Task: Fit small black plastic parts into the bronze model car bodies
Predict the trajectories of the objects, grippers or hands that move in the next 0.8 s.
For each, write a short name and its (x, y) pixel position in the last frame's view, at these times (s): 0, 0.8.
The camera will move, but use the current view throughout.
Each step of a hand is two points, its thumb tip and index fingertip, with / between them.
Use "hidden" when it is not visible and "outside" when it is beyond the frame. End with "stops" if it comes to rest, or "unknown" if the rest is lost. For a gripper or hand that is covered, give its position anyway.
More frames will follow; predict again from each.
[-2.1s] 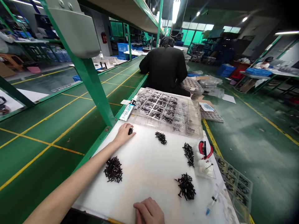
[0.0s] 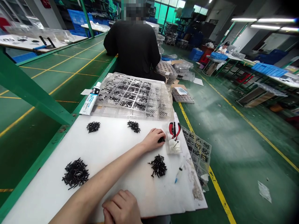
pile of small black plastic parts: (161, 139) (155, 136)
left hand: (166, 142)/(165, 139) (161, 146)/(162, 132)

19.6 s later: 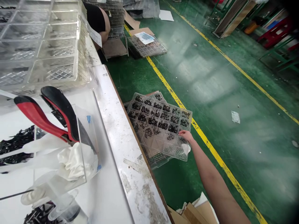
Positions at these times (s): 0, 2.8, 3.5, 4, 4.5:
handful of small black plastic parts: hidden (183, 127) hidden (35, 126) (41, 140)
right hand: (178, 131)/(179, 131) (180, 117)/(177, 118) unknown

